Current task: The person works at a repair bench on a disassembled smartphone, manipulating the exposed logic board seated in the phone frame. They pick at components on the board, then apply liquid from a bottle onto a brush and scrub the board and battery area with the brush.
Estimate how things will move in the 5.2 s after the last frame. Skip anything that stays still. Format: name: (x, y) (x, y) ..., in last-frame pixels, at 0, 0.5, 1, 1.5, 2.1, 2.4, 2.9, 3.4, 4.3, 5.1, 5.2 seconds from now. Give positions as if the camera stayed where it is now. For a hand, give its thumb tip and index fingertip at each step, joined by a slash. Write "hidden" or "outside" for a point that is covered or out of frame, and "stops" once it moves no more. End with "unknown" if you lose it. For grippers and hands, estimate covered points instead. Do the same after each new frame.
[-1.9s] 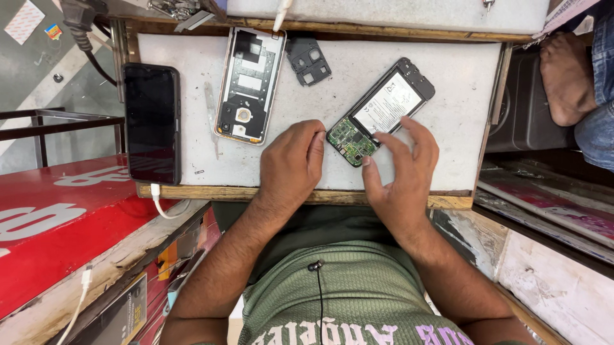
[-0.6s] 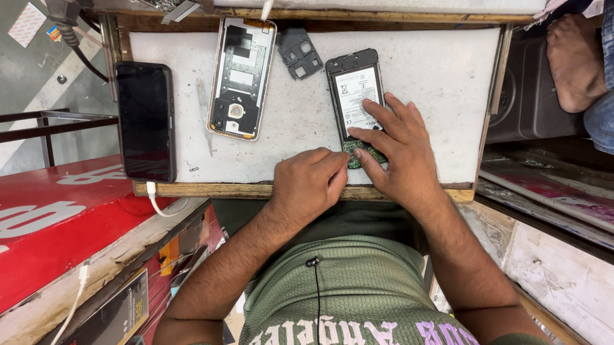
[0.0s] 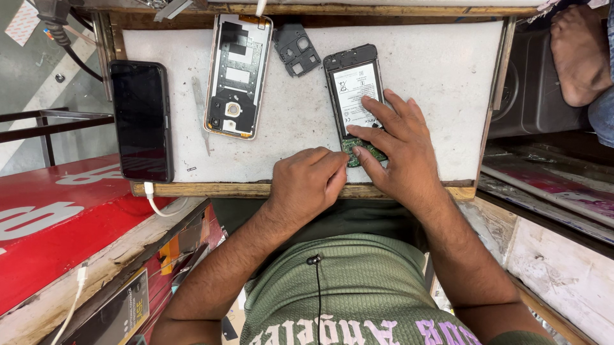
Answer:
opened smartphone with green logic board and battery: (357, 103) (357, 103) (356, 103) (358, 103) (358, 104) (359, 105) (363, 103) (370, 114) (358, 121) stops
left hand: (343, 166)/(343, 158) (344, 164)/(342, 156) (344, 164)/(343, 155) (344, 164)/(344, 157) (322, 150)/(324, 141) (311, 150)/(310, 140) (313, 145)/(314, 137) (305, 139)/(305, 132) (318, 112)/(321, 98) stops
right hand: (354, 152)/(352, 132) (354, 151)/(351, 132) (354, 150)/(351, 131) (354, 151)/(352, 131) (367, 175)/(347, 141) (360, 170)/(333, 121) (398, 123)/(325, 127) (368, 142)/(353, 87) (345, 152)/(341, 108) stops

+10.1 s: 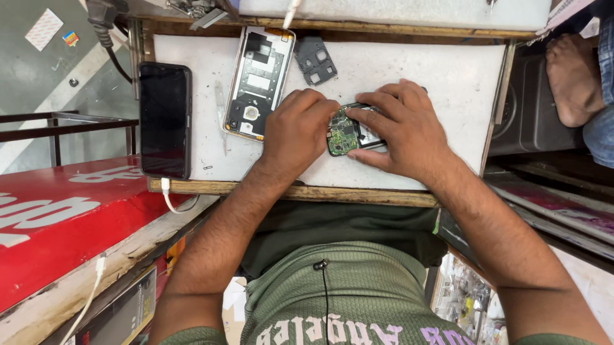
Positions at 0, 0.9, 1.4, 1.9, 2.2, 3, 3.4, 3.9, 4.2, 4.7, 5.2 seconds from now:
opened smartphone with green logic board and battery: (366, 129) (371, 133) (372, 131) (371, 131) (371, 131) (372, 140) (369, 142) (370, 142) (365, 144) stops
white toothbrush: (293, 11) (293, 11) (319, 29) (324, 132) (321, 130) outside outside stops
left hand: (326, 114)/(335, 107) (271, 125)/(265, 110) (289, 81)/(285, 49) (300, 168)/(303, 141) (296, 170)/(300, 144) (322, 45)/(322, 11) (299, 163)/(291, 154) (325, 135)/(325, 124) (331, 136)/(332, 125) stops
right hand: (352, 157)/(351, 112) (368, 138)/(373, 101) (384, 110)/(379, 102) (381, 113)/(377, 103) (381, 112)/(377, 102) (382, 120)/(376, 116) (378, 128)/(373, 120) (372, 129)/(368, 121) (363, 142)/(353, 128) stops

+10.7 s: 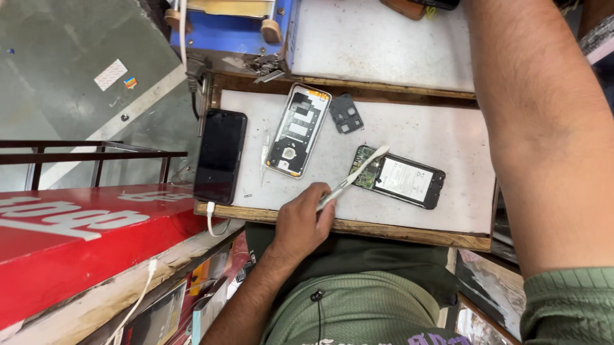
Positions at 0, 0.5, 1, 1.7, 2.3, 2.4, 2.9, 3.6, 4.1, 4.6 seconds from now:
opened smartphone with green logic board and battery: (397, 177) (397, 177) (397, 177) (397, 177) (397, 177) (397, 177) (397, 177) (397, 177) (384, 169) (380, 168)
white toothbrush: (350, 178) (327, 160) (334, 161) (396, 100) (400, 105) (402, 104) (338, 136) (337, 170) (348, 172) (354, 172)
clear spray bottle: hidden hidden hidden (445, 84) (434, 92) (435, 89) (475, 42) (472, 47) stops
left hand: (331, 202)/(325, 189) (304, 196)/(307, 177) (310, 192)/(315, 166) (386, 139)/(393, 125) (390, 140)/(406, 127) (391, 140)/(407, 128) (332, 173)/(337, 146) (321, 208)/(327, 176) (328, 202)/(336, 175) (331, 200)/(341, 173)

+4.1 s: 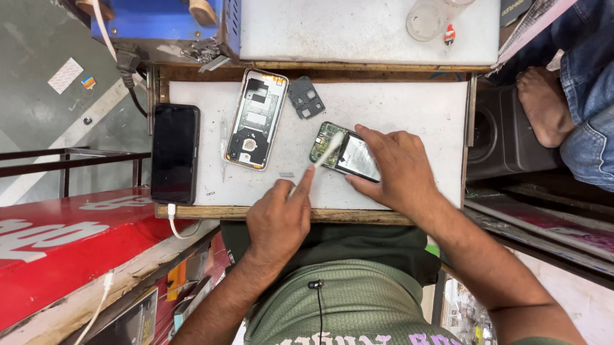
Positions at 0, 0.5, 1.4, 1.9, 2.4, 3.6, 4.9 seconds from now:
white toothbrush: (319, 160) (326, 160) (310, 155) (314, 167) (312, 156) (310, 163) (318, 175)
left hand: (301, 193)/(306, 165) (305, 191)/(313, 161) (306, 200)/(311, 171) (305, 206)/(307, 177) (311, 203)/(313, 174) (301, 205)/(305, 178) (305, 213)/(311, 180)
right hand: (351, 181)/(359, 127) (348, 177)/(362, 129) (348, 178)/(363, 137) (348, 178)/(364, 137) (350, 179)/(364, 153) stops

